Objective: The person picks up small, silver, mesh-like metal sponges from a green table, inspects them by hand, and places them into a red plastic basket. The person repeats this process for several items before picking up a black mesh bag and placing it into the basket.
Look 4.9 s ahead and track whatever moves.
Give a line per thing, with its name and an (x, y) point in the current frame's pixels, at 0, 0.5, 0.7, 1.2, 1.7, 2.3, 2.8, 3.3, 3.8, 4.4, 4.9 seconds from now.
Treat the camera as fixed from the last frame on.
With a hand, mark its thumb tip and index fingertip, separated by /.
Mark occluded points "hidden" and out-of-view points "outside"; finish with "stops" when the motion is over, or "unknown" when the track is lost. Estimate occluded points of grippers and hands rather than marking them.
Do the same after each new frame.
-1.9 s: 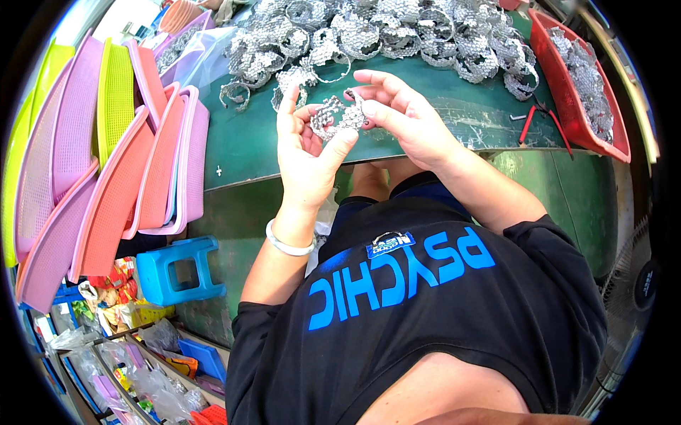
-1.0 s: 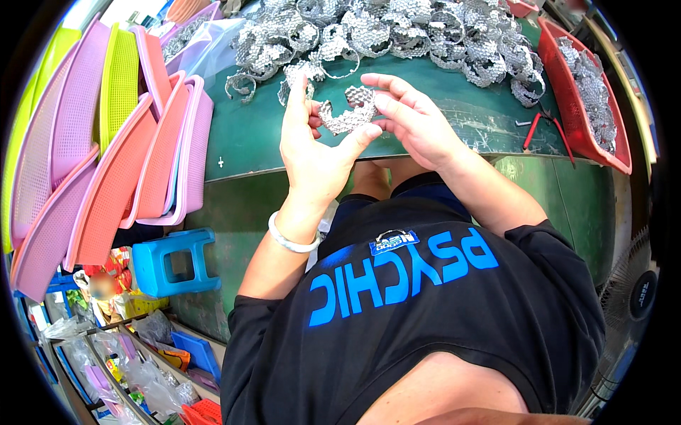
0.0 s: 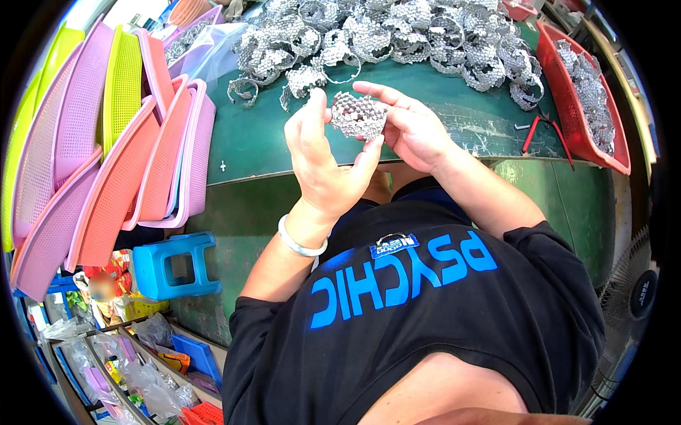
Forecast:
silver honeycomb mesh cuff: (358, 115) (302, 164) (284, 213) hidden hidden hidden hidden hidden hidden hidden hidden
silver honeycomb mesh cuff: (244, 90) (244, 90) (244, 90) (244, 90) (244, 90) (247, 91) (333, 87) (343, 86) (347, 84) (433, 67) (570, 51)
left hand: (372, 139)/(318, 92) (317, 177)/(262, 144) (293, 220)/(258, 198) (311, 251)/(289, 236) (264, 120)/(228, 94) (261, 108)/(234, 85) (337, 112)/(322, 69) (345, 105)/(323, 68) (339, 103)/(329, 71) (364, 120)/(348, 76) (360, 121)/(358, 94)
right hand: (378, 107)/(355, 88) (369, 97)/(355, 77) (358, 81)/(347, 62) (320, 63)/(310, 48) (320, 75)/(309, 60) (352, 89)/(338, 70) (356, 95)/(339, 66) (368, 92)/(353, 68) (367, 98)/(357, 68) (439, 88)/(447, 27) (562, 46)/(569, 22)

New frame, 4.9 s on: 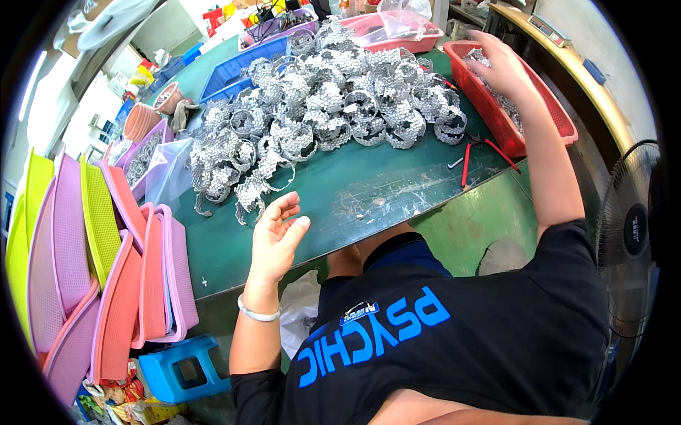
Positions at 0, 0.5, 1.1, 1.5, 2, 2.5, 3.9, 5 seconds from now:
silver honeycomb mesh cuff: hidden hidden (396, 41) (407, 38) (312, 40) (301, 83) (252, 154) (222, 180)
silver honeycomb mesh cuff: hidden hidden (390, 27) (398, 11) (296, 17) (293, 52) (247, 125) (244, 124)
left hand: (304, 223)/(297, 197) (296, 232)/(288, 209) (303, 231)/(298, 207) (307, 229)/(302, 206) (296, 182)/(288, 162) (312, 115)/(295, 103) (249, 161)/(252, 163) (216, 194)/(220, 190)
right hand: (470, 61)/(470, 31) (382, 61)/(363, 38) (396, 46)/(388, 31) (397, 25)/(385, 11) (297, 24)/(286, 15) (290, 47)/(281, 43) (261, 131)/(255, 117) (250, 128)/(245, 111)

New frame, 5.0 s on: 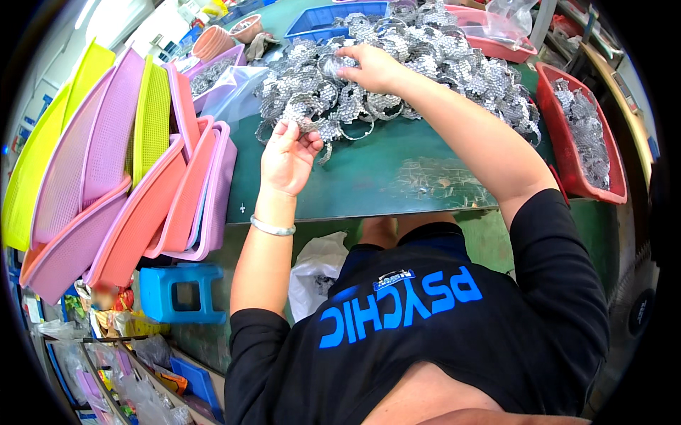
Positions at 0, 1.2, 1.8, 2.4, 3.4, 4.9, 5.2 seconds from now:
silver honeycomb mesh cuff: (301, 112) (323, 126) stops
silver honeycomb mesh cuff: (335, 67) (333, 98) stops
left hand: (290, 123)/(296, 121) (296, 137)/(313, 131) (296, 139)/(322, 137) (298, 139)/(317, 136) (302, 140)/(321, 134) (311, 146)/(321, 141) (328, 147)/(333, 146)
right hand: (340, 72)/(339, 55) (356, 137)/(343, 109) (360, 137)/(347, 110) (369, 135)/(351, 112) (364, 140)/(350, 110) (367, 144)/(356, 110) (362, 145)/(352, 110)

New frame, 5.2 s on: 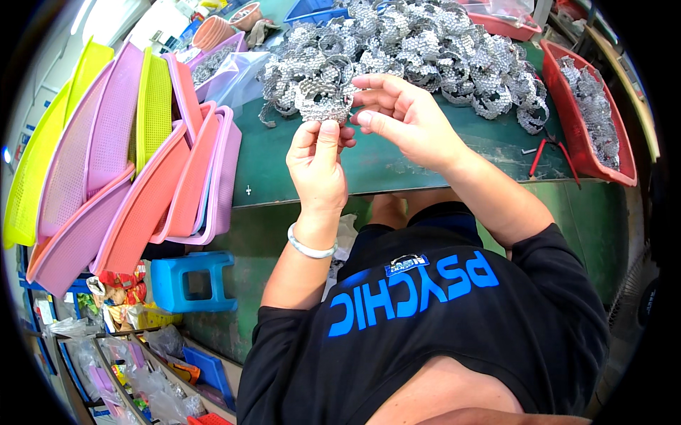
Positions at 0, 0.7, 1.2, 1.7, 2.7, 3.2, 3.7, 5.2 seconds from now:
silver honeycomb mesh cuff: (325, 101) (334, 111) (340, 112) (347, 116) (357, 116) (361, 116) (361, 110) (354, 113)
left hand: (329, 122)/(335, 121) (358, 129)/(354, 124) (366, 137)/(352, 120) (333, 121)/(324, 105) (366, 143)/(352, 109) (363, 143)/(337, 103) (368, 140)/(322, 100) (353, 145)/(305, 95)
right hand: (363, 117)/(352, 84) (346, 120)/(345, 81) (358, 125)/(347, 76) (374, 143)/(348, 69) (383, 141)/(357, 69) (378, 122)/(360, 75) (391, 104)/(366, 75) (378, 128)/(379, 87)

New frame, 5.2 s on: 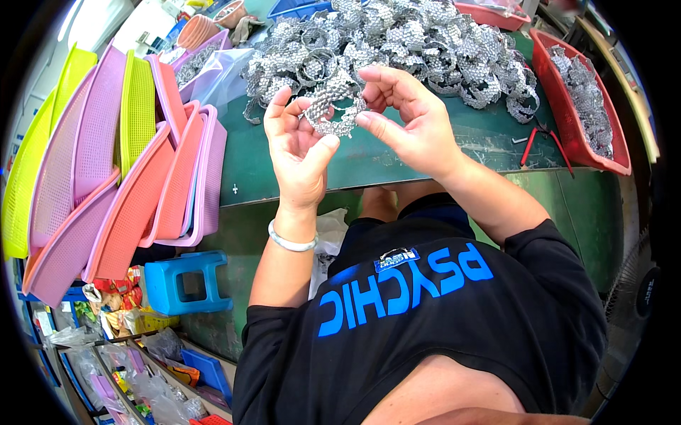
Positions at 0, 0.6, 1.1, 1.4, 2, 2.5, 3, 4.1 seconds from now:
left hand: (336, 138)/(286, 90) (347, 131)/(278, 99) (355, 142)/(298, 106) (338, 130)/(313, 99) (357, 134)/(317, 100) (358, 133)/(316, 100) (348, 134)/(325, 104) (352, 138)/(305, 104)
right hand: (361, 121)/(361, 78) (357, 124)/(355, 78) (355, 127)/(351, 78) (359, 133)/(345, 80) (369, 125)/(349, 80) (355, 125)/(342, 81) (363, 113)/(347, 75) (365, 119)/(345, 75)

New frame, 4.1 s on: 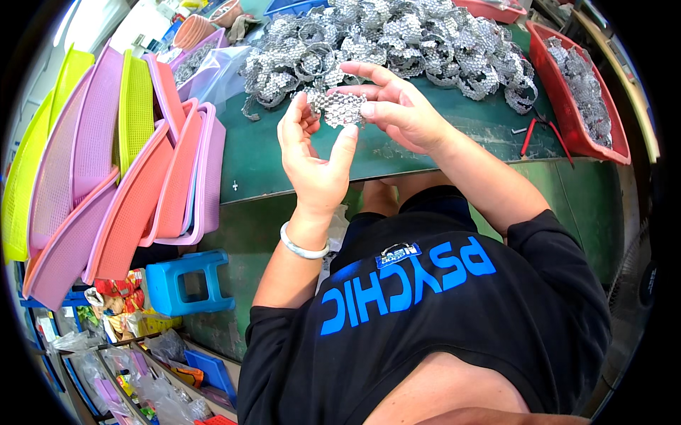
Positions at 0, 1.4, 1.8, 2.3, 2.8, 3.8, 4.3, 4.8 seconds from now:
silver honeycomb mesh cuff: (339, 108) (338, 103) (337, 103) (337, 109) (330, 115) (340, 132) (350, 127) (355, 119)
left hand: (353, 130)/(304, 97) (342, 138)/(300, 86) (341, 135)/(301, 87) (318, 141)/(296, 97) (320, 146)/(299, 107) (352, 153)/(298, 86) (346, 151)/(328, 115) (351, 144)/(347, 127)
right hand: (365, 110)/(344, 68) (359, 128)/(352, 63) (360, 130)/(348, 70) (361, 111)/(345, 73) (362, 113)/(334, 89) (362, 138)/(340, 91) (361, 141)/(358, 85) (363, 136)/(366, 83)

